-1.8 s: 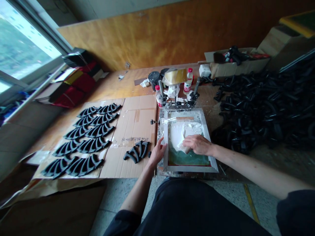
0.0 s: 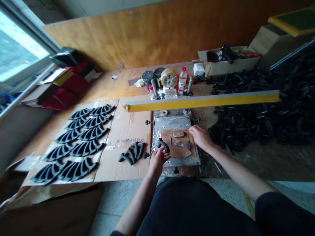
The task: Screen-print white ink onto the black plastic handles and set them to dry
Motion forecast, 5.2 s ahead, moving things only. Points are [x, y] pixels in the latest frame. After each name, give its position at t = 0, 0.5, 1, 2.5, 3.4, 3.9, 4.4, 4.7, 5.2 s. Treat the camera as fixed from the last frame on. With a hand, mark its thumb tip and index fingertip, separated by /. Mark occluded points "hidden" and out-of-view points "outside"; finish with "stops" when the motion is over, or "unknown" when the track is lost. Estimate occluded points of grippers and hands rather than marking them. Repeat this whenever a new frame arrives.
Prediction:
bunch of black plastic handles: [133, 152] [133, 152] [133, 152] [114, 146] [113, 147] [115, 146] [114, 142] [114, 141] [112, 140]
black plastic handle: [164, 145] hidden hidden [106, 157] [107, 156] [110, 156] [109, 152] stops
black plastic handle: hidden [203, 126] [176, 138] stops
right hand: [193, 133]/[190, 135] [202, 130]/[202, 128] [174, 140]/[175, 138] [133, 152]/[134, 151] [134, 150]/[133, 147] [133, 151]/[132, 146] [132, 147]/[134, 146] stops

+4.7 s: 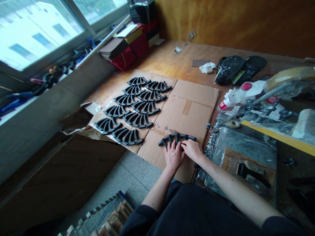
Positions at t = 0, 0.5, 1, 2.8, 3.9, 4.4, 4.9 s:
aluminium screen-printing frame: [285, 130] [285, 130] [285, 130] [285, 130] [285, 130] [252, 140] [225, 157]
small ink-covered squeegee: [306, 125] [306, 125] [306, 125] [306, 125] [306, 125] [306, 125] [280, 165]
bunch of black plastic handles: [180, 139] [179, 137] [179, 136] [184, 78] [202, 91] stops
black plastic handle: [253, 174] [253, 174] [253, 174] hidden [264, 181] [268, 185] hidden
left hand: [184, 152]/[180, 142] [184, 150]/[180, 143] [182, 150]/[180, 142] [186, 89]/[183, 85] [195, 150]/[192, 145] outside [231, 172]/[222, 157]
right hand: [182, 144]/[182, 144] [181, 144]/[182, 143] [182, 145]/[180, 142] [182, 146]/[177, 143] [284, 193]/[277, 177] [304, 193]/[289, 184] [264, 162]/[261, 156]

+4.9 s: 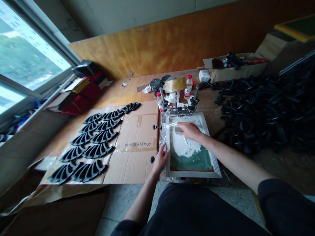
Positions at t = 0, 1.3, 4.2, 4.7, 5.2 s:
aluminium screen-printing frame: [190, 146] [203, 109] [198, 110] stops
small ink-covered squeegee: [182, 129] [180, 103] stops
black plastic handle: hidden [185, 144] [175, 162] hidden hidden
white wiping tissue: hidden hidden [201, 133] [170, 159] [174, 160]
left hand: [169, 150]/[165, 144] [154, 119]/[162, 118] [178, 166]/[174, 170] unknown
right hand: [180, 133]/[178, 130] [193, 139]/[196, 139] [203, 135]/[201, 135] [179, 163]/[169, 160] [180, 163]/[171, 162]

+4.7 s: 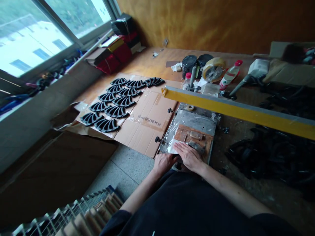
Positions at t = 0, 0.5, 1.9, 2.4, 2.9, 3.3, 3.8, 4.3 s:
aluminium screen-printing frame: [231, 109] [231, 109] hidden hidden [248, 114] [248, 114] [248, 114] [211, 153]
black plastic handle: hidden hidden [184, 153] [196, 151] [222, 151] [221, 151] [221, 151] hidden

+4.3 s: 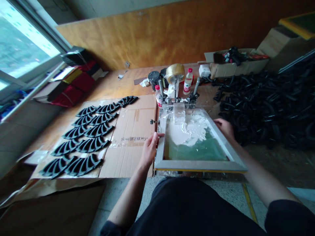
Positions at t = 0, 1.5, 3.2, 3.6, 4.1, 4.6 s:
aluminium screen-printing frame: [194, 139] [193, 138] [191, 142] [187, 140] [186, 140] [192, 141]
small ink-covered squeegee: [179, 114] [179, 114] [179, 114] [179, 125] [182, 140] [179, 93]
left hand: [157, 134]/[163, 134] [153, 128]/[162, 129] [160, 137]/[164, 136] [166, 144]/[164, 138] [166, 144]/[164, 139] [160, 135]/[163, 134]

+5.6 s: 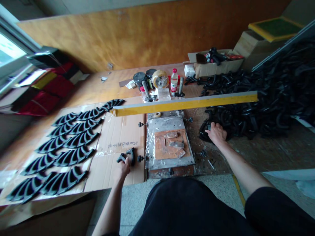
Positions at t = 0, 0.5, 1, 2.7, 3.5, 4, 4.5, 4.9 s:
aluminium screen-printing frame: [181, 105] [181, 105] [177, 141] [191, 97] [185, 103] [193, 101] [180, 139] [178, 139]
small ink-covered squeegee: [164, 95] [164, 95] [164, 95] [164, 95] [164, 95] [164, 95] [164, 95] [168, 123]
black plastic handle: [209, 128] [171, 139] hidden [174, 139] hidden hidden [120, 163] [120, 163]
right hand: [209, 129]/[212, 125] [176, 140]/[169, 138] unknown

